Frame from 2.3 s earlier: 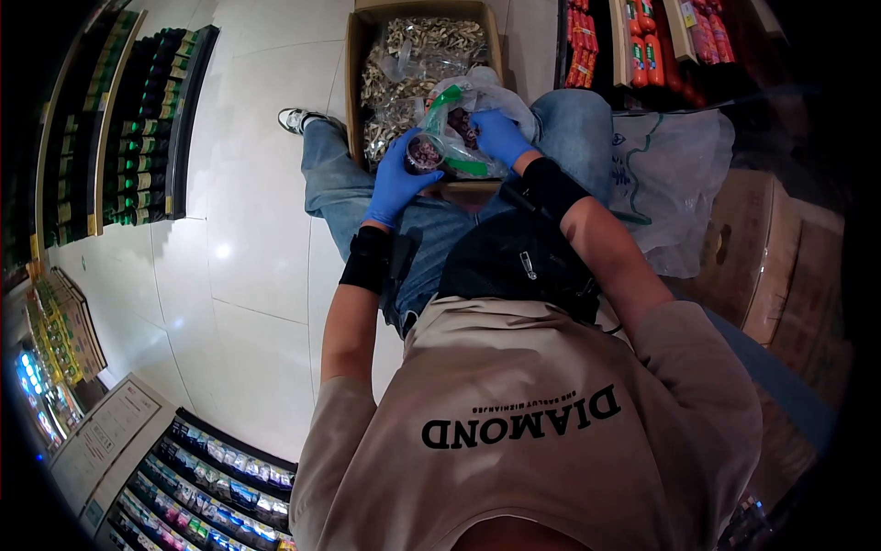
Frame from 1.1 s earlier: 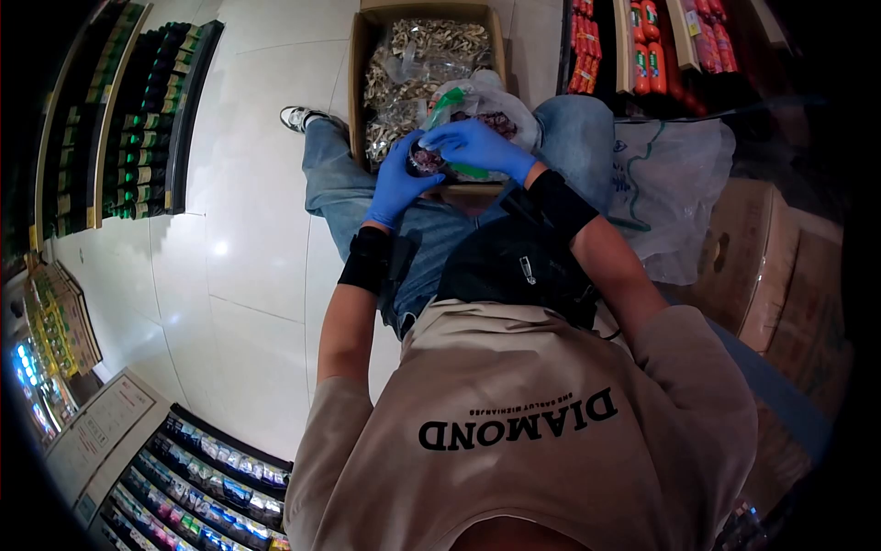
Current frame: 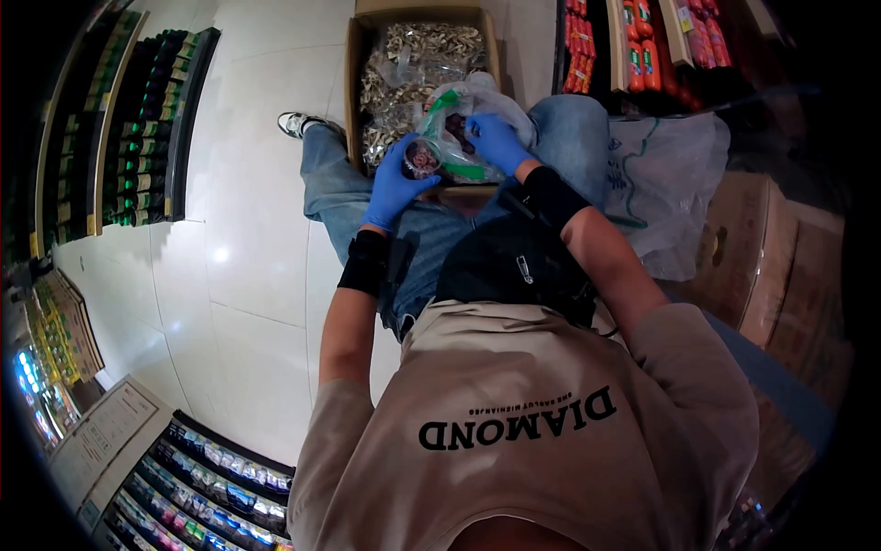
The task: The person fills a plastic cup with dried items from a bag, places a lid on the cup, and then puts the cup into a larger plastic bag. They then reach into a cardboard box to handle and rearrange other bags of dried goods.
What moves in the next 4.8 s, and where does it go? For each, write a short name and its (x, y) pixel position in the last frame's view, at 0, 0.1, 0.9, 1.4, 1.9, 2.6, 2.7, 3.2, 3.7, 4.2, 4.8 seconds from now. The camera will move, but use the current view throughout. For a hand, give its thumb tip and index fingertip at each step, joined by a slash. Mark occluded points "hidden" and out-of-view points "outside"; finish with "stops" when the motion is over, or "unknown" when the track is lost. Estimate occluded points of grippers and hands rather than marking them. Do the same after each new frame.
right hand: (467, 133)/(467, 129) (457, 131)/(459, 126) (448, 145)/(431, 143) (451, 148)/(433, 150) (470, 131)/(460, 127) (465, 142)/(461, 131) (468, 143)/(463, 131) (475, 153)/(475, 148) (480, 158)/(474, 152) (471, 158)/(464, 154) (465, 146)/(459, 142)

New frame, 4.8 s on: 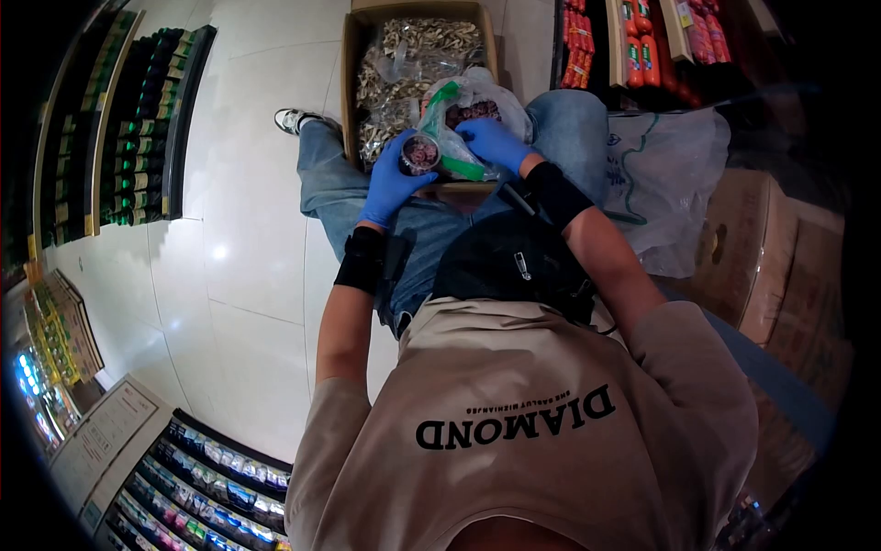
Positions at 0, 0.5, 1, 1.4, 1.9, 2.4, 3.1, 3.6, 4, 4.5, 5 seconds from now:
right hand: (462, 142)/(456, 137) (450, 120)/(446, 114) (423, 138)/(418, 123) (423, 150)/(415, 140) (434, 140)/(420, 136) (439, 130)/(425, 127) (460, 133)/(452, 135) (462, 131)/(449, 112) (462, 139)/(450, 108) (459, 135)/(447, 109) (460, 131)/(452, 110)

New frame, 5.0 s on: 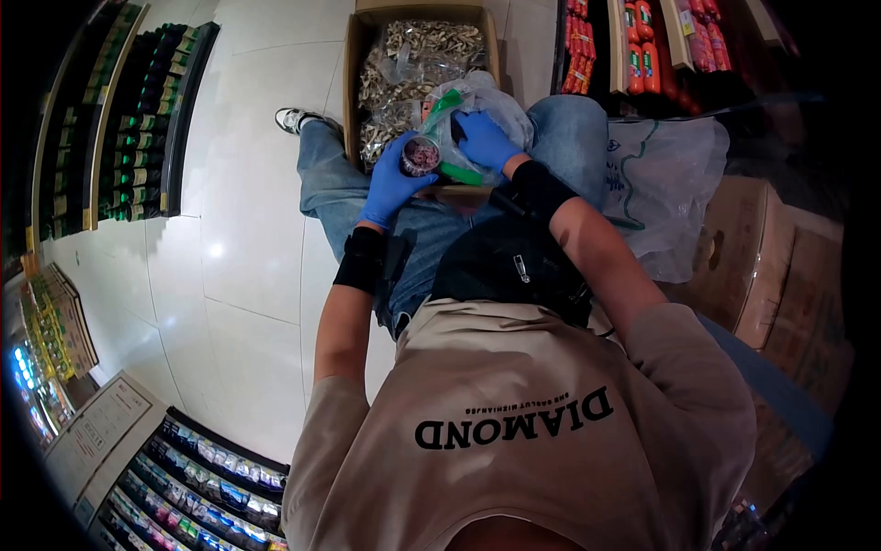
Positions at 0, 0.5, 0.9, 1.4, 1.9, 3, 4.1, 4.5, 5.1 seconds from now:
right hand: (461, 134)/(454, 113) (462, 139)/(454, 115) (461, 137)/(453, 113) (458, 135)/(453, 116) (461, 133)/(457, 119) (464, 130)/(460, 124) (425, 154)/(411, 148) (433, 158)/(415, 154) (466, 137)/(466, 137)

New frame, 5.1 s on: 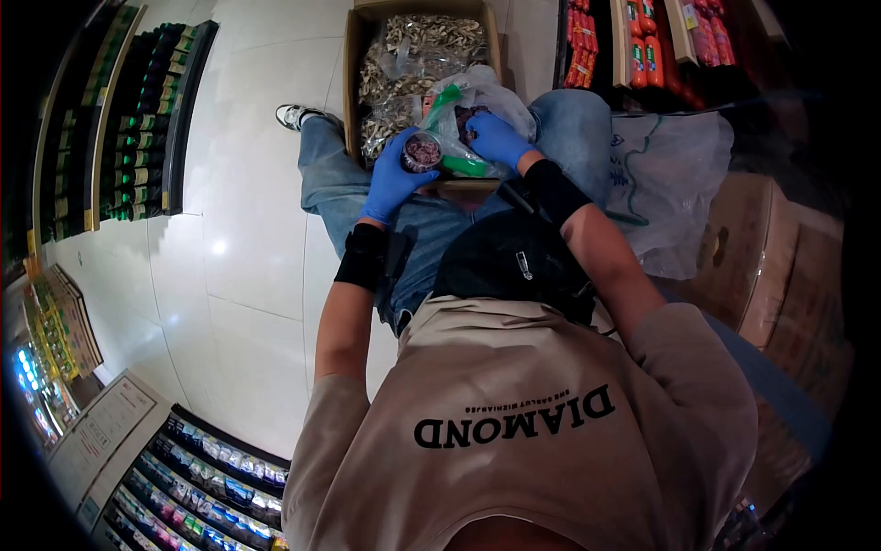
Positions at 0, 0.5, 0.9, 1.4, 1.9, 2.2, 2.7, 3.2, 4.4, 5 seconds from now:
right hand: (468, 131)/(467, 131) (464, 136)/(460, 128) (464, 137)/(458, 128) (460, 136)/(451, 126) (459, 136)/(450, 128) (458, 137)/(450, 131) (457, 112)/(460, 107) (429, 146)/(423, 134) (461, 130)/(457, 130) (466, 138)/(462, 127)

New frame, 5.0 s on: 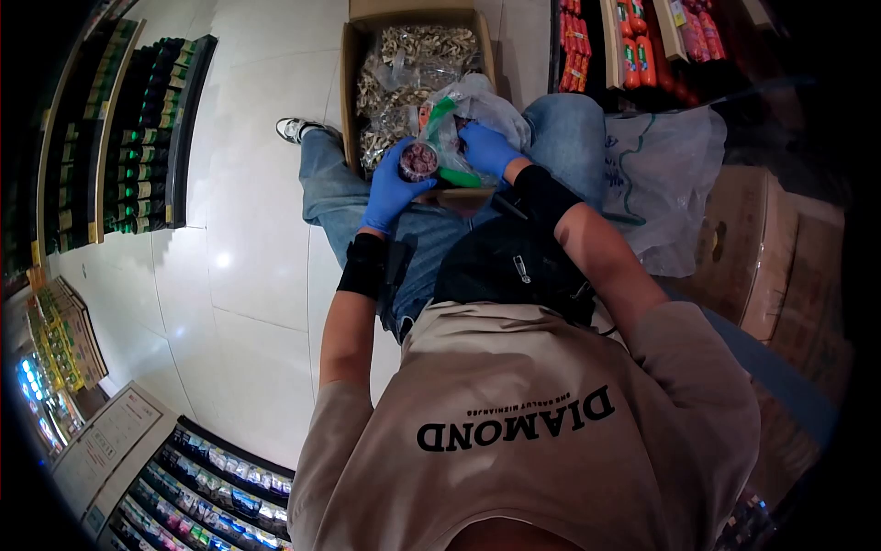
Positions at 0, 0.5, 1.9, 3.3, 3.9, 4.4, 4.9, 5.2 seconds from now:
right hand: (462, 146)/(458, 136) (461, 148)/(457, 136) (429, 130)/(423, 136) (426, 159)/(415, 146) (426, 162)/(421, 158) (424, 161)/(415, 156) (454, 127)/(443, 126) (463, 142)/(464, 137)

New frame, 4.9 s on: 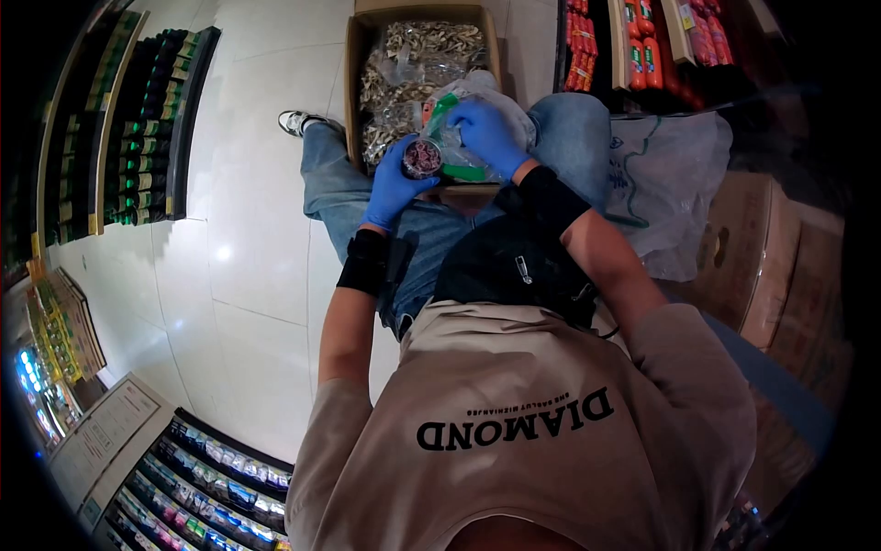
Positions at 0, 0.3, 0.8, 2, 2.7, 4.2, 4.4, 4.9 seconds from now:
right hand: (458, 124)/(447, 122) (467, 139)/(468, 134) (462, 139)/(464, 133) (427, 154)/(421, 147) (427, 163)/(421, 157) (435, 143)/(421, 139) stops

